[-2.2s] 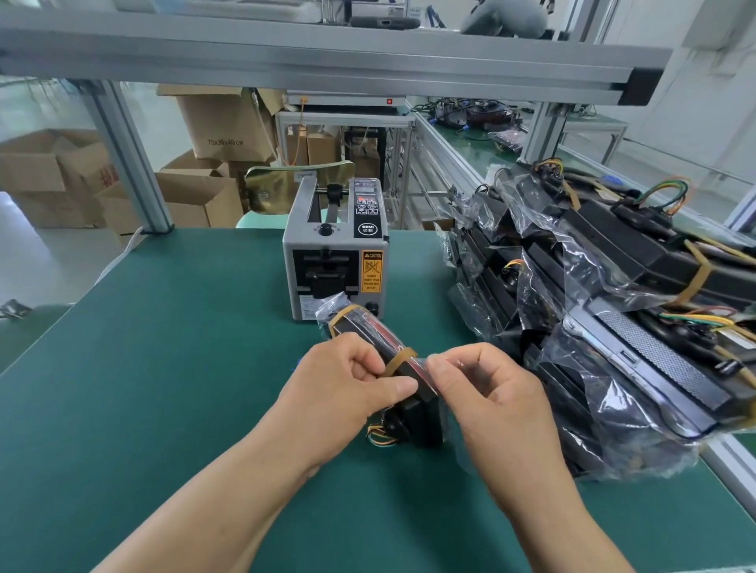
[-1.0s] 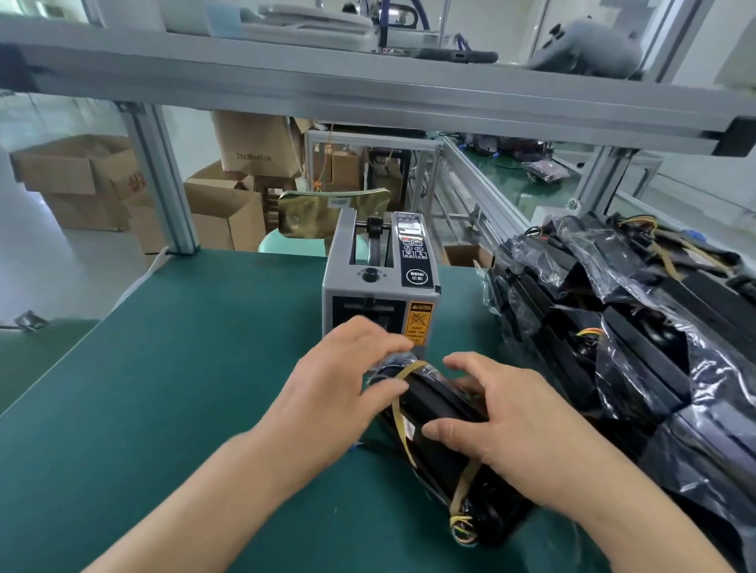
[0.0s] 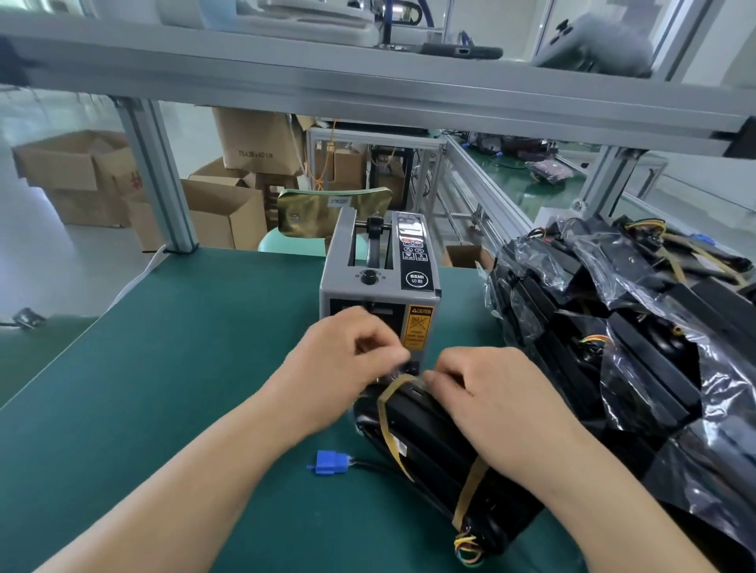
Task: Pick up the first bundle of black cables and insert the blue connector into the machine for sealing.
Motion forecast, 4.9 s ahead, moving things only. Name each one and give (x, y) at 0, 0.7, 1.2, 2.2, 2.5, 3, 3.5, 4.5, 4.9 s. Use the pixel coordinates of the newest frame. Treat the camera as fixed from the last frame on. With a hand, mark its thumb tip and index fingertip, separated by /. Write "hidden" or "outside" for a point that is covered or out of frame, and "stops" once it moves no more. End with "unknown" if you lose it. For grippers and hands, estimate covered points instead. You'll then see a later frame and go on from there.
left hand: (403, 348)/(399, 357) (368, 320)/(369, 330) (372, 332)/(363, 338) (418, 382)/(409, 395) stops
right hand: (422, 364)/(450, 396) (437, 369)/(444, 390) (439, 361)/(451, 388) (434, 365)/(439, 389) stops

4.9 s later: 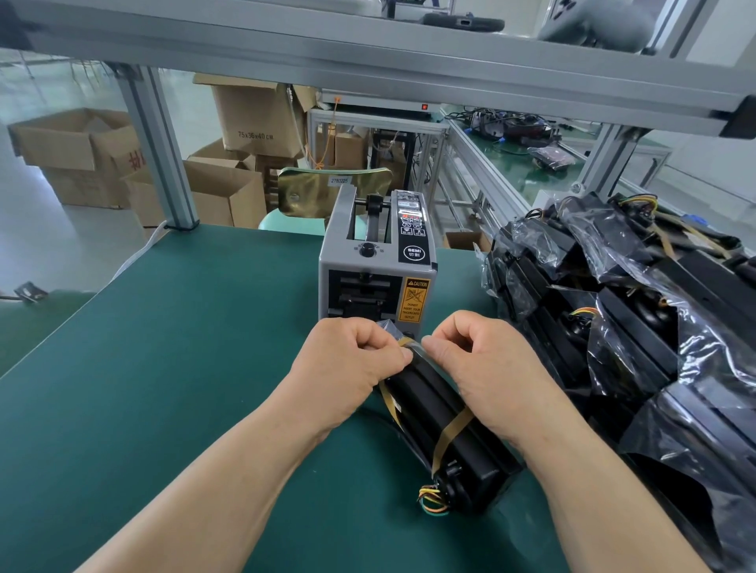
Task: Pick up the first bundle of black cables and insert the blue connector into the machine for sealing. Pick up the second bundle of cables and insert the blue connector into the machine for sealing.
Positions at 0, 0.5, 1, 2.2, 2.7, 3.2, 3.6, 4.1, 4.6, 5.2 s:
black banded unit with cable and blue connector: (441, 424) (441, 423) (441, 424) (442, 419) (349, 420) (275, 323) (243, 282) (219, 250) stops
black banded unit with cable and blue connector: (723, 293) (723, 293) (723, 293) (723, 293) (723, 293) (723, 293) (723, 293) (723, 293) (723, 293) outside
left hand: (411, 351)/(401, 364) (418, 345)/(405, 358) (412, 347)/(400, 361) (404, 344)/(425, 332) (279, 345)/(299, 370) unknown
right hand: (423, 333)/(430, 355) (425, 334)/(434, 356) (424, 334)/(433, 357) (407, 336)/(433, 363) (340, 320)/(315, 315) unknown

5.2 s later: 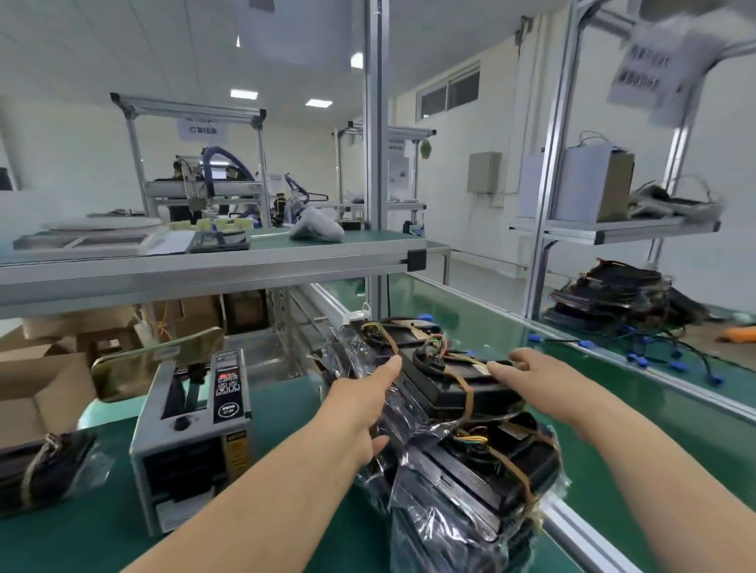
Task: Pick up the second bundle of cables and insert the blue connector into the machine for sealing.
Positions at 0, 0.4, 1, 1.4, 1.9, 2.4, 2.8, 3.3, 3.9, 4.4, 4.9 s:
black banded unit with cable and blue connector: (461, 380) (459, 369) (246, 500) outside outside outside outside outside outside outside outside
left hand: (402, 351)/(375, 378) (419, 363)/(414, 386) unknown
right hand: (482, 361)/(503, 352) (488, 339)/(516, 325) (251, 491)/(289, 403) outside/(213, 507) outside/(221, 516) outside/(194, 555) (256, 496)/(218, 506) (290, 471)/(233, 489) (282, 496)/(226, 528) (296, 489)/(245, 512) (284, 490)/(230, 512)

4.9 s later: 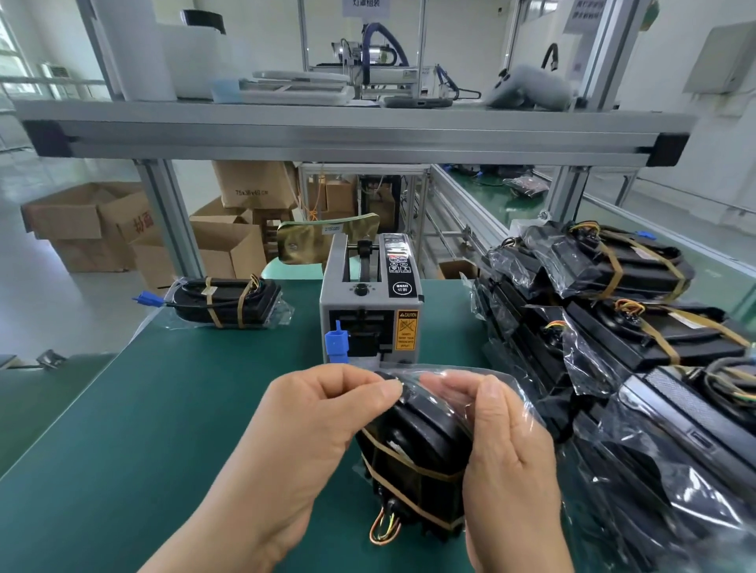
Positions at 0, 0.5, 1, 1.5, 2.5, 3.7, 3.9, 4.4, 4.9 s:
black banded unit with cable and blue connector: (417, 455) (416, 455) (418, 454) (419, 455) (412, 450) (405, 446) (405, 447) (388, 447) (396, 444)
left hand: (410, 387)/(405, 407) (403, 377)/(405, 394) (408, 379)/(405, 399) (414, 386)/(385, 372) (398, 356)/(382, 383) (411, 461)/(414, 400) (408, 463)/(418, 395) (347, 326)/(357, 334) (356, 333)/(359, 339)
right hand: (490, 382)/(432, 384) (488, 386)/(433, 379) (488, 383)/(435, 376) (487, 387)/(432, 382) (374, 440)/(410, 368) (480, 399)/(468, 403) (470, 402)/(463, 403) (448, 464)/(437, 440) (447, 468)/(449, 435)

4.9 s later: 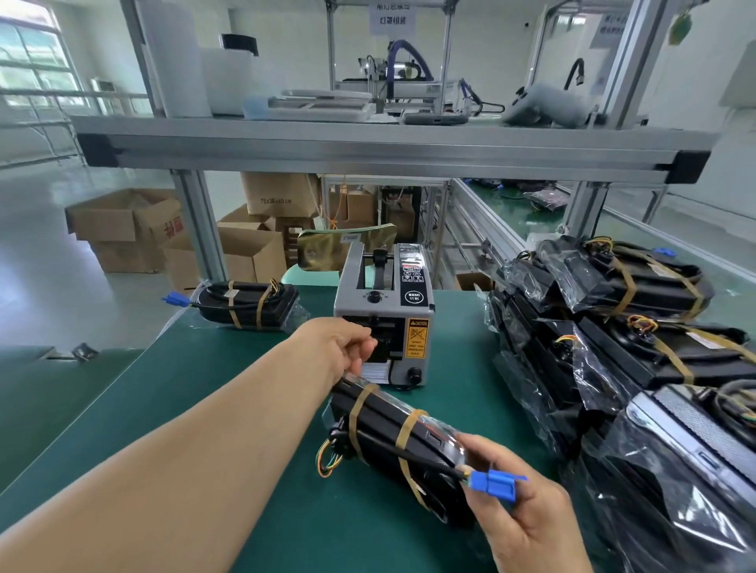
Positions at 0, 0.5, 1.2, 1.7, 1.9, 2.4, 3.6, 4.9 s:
black banded unit with cable and blue connector: (399, 447) (405, 447) (413, 450) (416, 448) (424, 465) (419, 464) (415, 459) (442, 454)
left hand: (368, 339)/(370, 345) (365, 334)/(369, 332) (371, 338)/(368, 338) (363, 323)/(363, 321) (417, 395)/(425, 408) (434, 433)/(435, 450) (431, 437)/(418, 428) (358, 338)/(360, 343)
right hand: (449, 474)/(451, 441) (465, 485)/(460, 450) (467, 479)/(467, 451) (477, 485)/(471, 451) (464, 474)/(460, 455) (465, 463)/(464, 487) (463, 466)/(460, 481) (454, 447)/(447, 439)

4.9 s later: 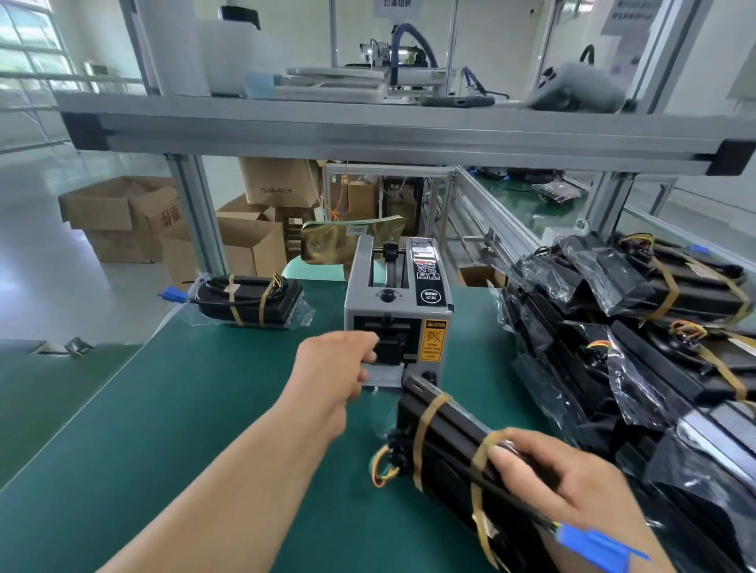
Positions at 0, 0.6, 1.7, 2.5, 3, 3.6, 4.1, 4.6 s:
black banded unit with cable and blue connector: (470, 475) (486, 470) (481, 483) (485, 480) (484, 480) (478, 482) (492, 492) (505, 476)
left hand: (371, 341)/(373, 346) (389, 337)/(385, 339) (432, 383)/(433, 396) (431, 387)/(435, 394) (432, 387)/(433, 390) (421, 375)/(416, 400) (445, 373)/(434, 377) (368, 367)/(386, 377)
right hand: (482, 466)/(476, 459) (496, 489)/(496, 472) (487, 483)/(488, 476) (491, 477)/(498, 478) (495, 472)/(491, 464) (490, 490)/(491, 469) (442, 398)/(469, 400) (438, 362)/(465, 394)

